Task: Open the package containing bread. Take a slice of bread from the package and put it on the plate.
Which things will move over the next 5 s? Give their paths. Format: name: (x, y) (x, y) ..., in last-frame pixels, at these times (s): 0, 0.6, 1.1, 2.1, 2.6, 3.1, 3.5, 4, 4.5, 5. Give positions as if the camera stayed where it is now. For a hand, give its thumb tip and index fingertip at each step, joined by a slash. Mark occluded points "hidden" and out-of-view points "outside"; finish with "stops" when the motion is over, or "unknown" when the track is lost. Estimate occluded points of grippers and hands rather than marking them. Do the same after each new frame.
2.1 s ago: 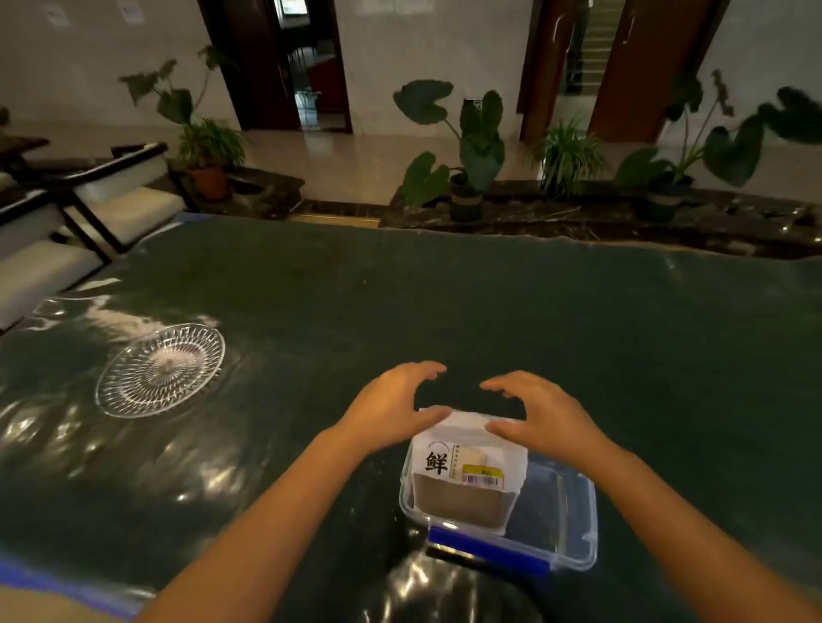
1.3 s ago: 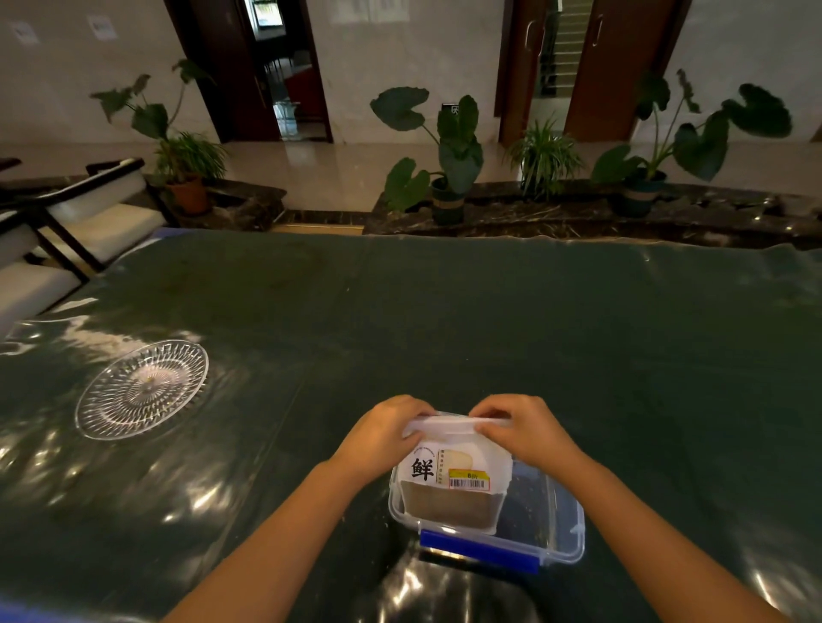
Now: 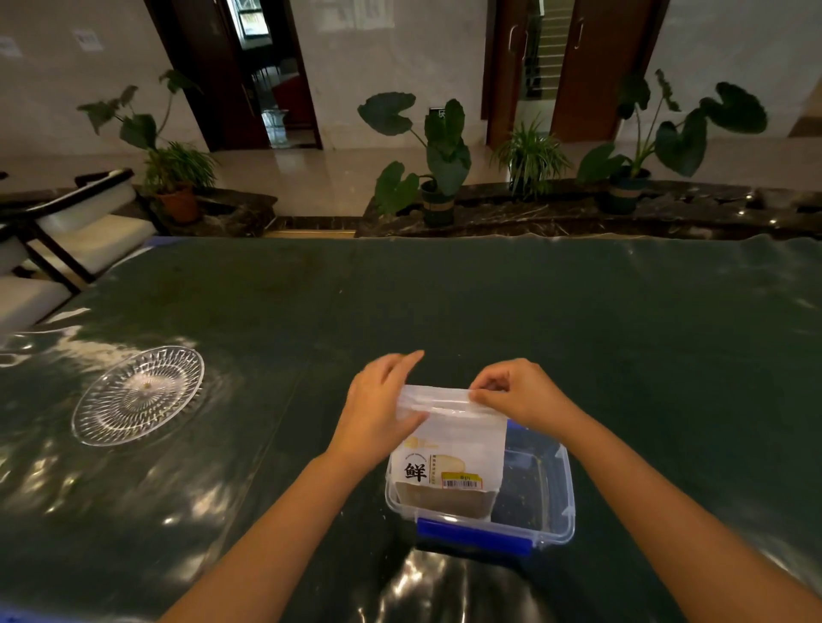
sliced bread with notched top: hidden (448, 433) (448, 433) (448, 433) (424, 435) (436, 445) (435, 432) (455, 394) (451, 326) (316, 339)
left hand: (421, 413)/(426, 372) (428, 483)/(438, 471) (438, 499)/(438, 492) (390, 413)/(391, 429) (397, 417)/(394, 433) (401, 422)/(400, 435) (399, 419)/(402, 432) (402, 403)/(390, 369) (433, 339)/(441, 312) (301, 353)/(293, 328)
right hand: (469, 395)/(464, 398) (479, 365)/(477, 366) (457, 362)/(451, 349) (486, 422)/(507, 435) (433, 443)/(434, 434) (442, 449)/(443, 439) (426, 430)/(447, 430) (478, 380)/(458, 370) (471, 302)/(447, 289) (340, 335)/(342, 294)

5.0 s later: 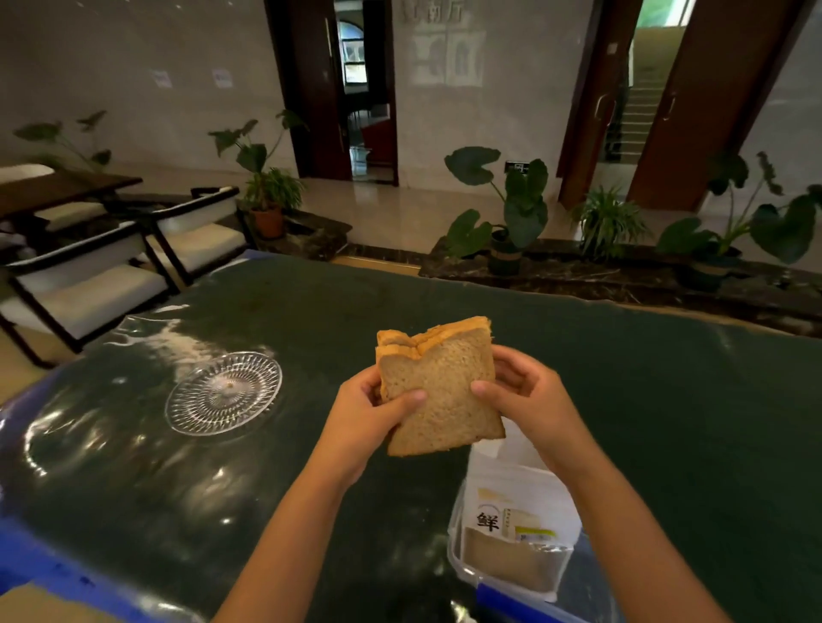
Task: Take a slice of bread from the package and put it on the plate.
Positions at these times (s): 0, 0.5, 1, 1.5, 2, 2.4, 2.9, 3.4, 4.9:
sliced bread with notched top: (439, 388) (188, 432) (195, 387) (238, 357) (255, 359) (254, 358) (250, 356) (245, 366) (246, 368)
left hand: (420, 397)/(413, 372) (151, 435)/(160, 399) (168, 381)/(168, 361) (219, 351)/(223, 341) (240, 351)/(247, 343) (239, 349)/(243, 346) (239, 346)/(241, 342) (227, 362)/(231, 358) (249, 434)/(266, 418)
right hand: (462, 388)/(465, 349) (210, 423)/(224, 393) (213, 383)/(229, 365) (250, 356)/(264, 346) (265, 357)/(277, 350) (265, 358)/(280, 353) (264, 356)/(272, 351) (253, 373)/(261, 368) (272, 463)/(298, 445)

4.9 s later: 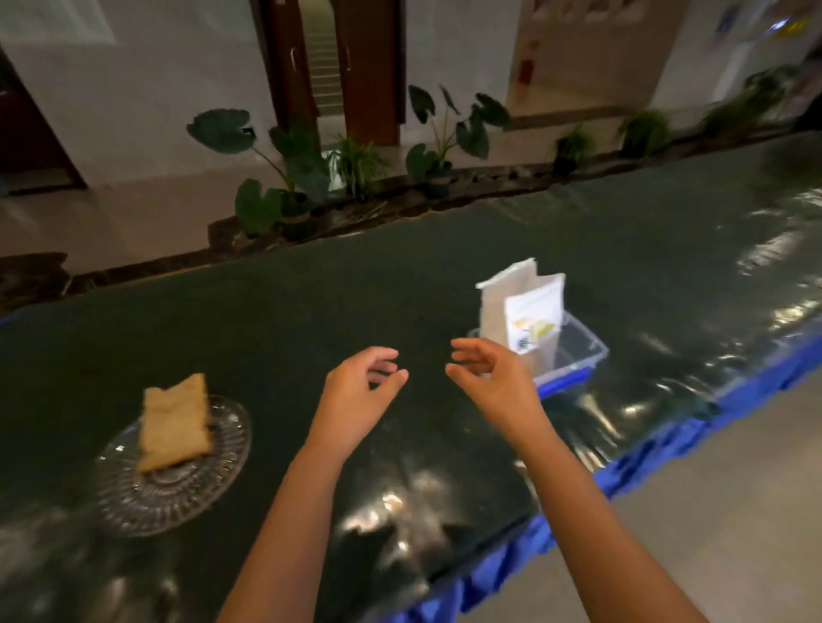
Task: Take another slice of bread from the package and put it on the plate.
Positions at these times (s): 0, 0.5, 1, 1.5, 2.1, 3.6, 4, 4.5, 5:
white paper bread bag: (521, 312) (521, 312) (528, 322) (506, 341) (498, 353) (514, 356) (514, 359) (508, 363) (496, 353)
square sliced bread: hidden hidden hidden hidden (558, 289) (507, 361) (506, 362) (514, 358) (526, 322)
left hand: (403, 371)/(400, 353) (574, 359)/(562, 335) (541, 280)/(523, 266) (521, 277)/(500, 288) (499, 312)/(504, 312) (518, 316)/(527, 315) (516, 318)/(524, 318) (514, 319)/(522, 320) (507, 302)/(521, 307)
right hand: (445, 369)/(449, 346) (618, 354)/(617, 322) (602, 279)/(597, 241) (564, 281)/(530, 255) (597, 285)/(569, 289) (496, 353)/(490, 347) (493, 350)/(487, 347) (501, 352)/(494, 355) (512, 310)/(506, 318)

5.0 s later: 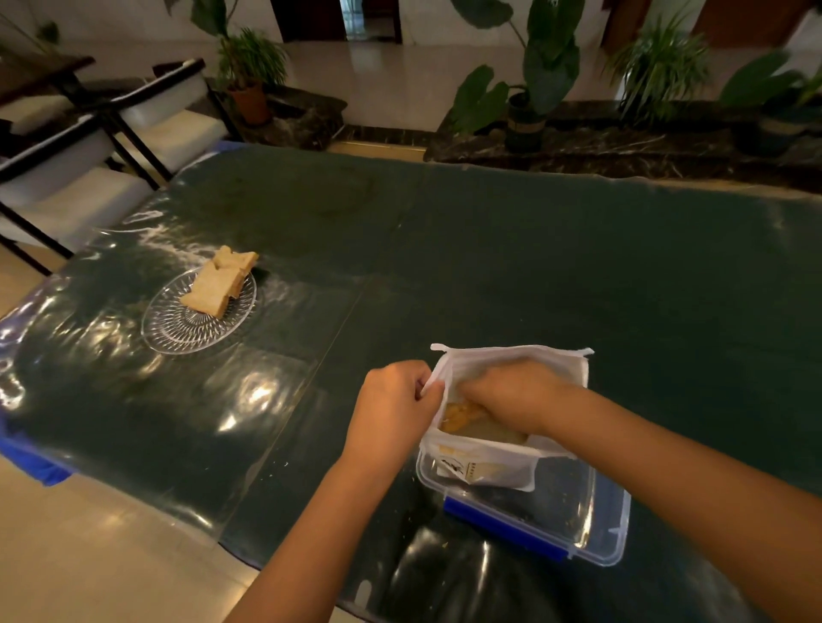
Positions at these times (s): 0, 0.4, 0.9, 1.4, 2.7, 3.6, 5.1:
white paper bread bag: (501, 419) (489, 433) (482, 419) (482, 419) (482, 419) hidden hidden
square sliced bread: (479, 424) (513, 383) (534, 318) (455, 280) (37, 345) (166, 293) (184, 296)
left hand: (437, 383)/(431, 405) (436, 367)/(431, 386) (434, 314)/(439, 299) (401, 316)/(399, 282) (17, 361)/(8, 324) (148, 297)/(151, 275) (181, 295)/(180, 290)
right hand: (477, 394)/(474, 396) (522, 348)/(507, 349) (551, 291)/(542, 274) (489, 267)/(481, 246) (72, 341)/(76, 321) (187, 302)/(199, 293) (198, 300)/(207, 293)

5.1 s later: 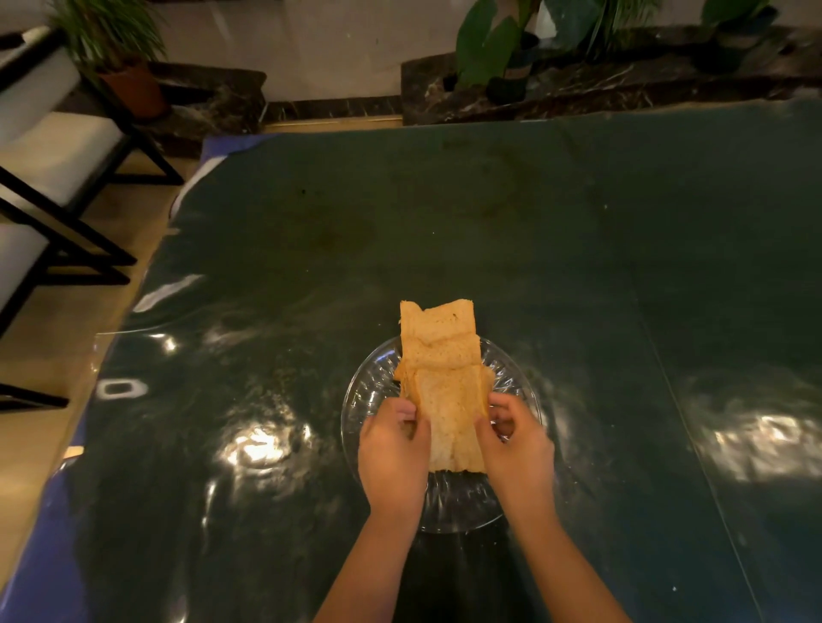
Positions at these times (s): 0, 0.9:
square sliced bread: (450, 417) (448, 441)
left hand: (425, 416)/(417, 406) (414, 432)/(404, 412)
right hand: (476, 415)/(481, 397) (476, 435)/(484, 404)

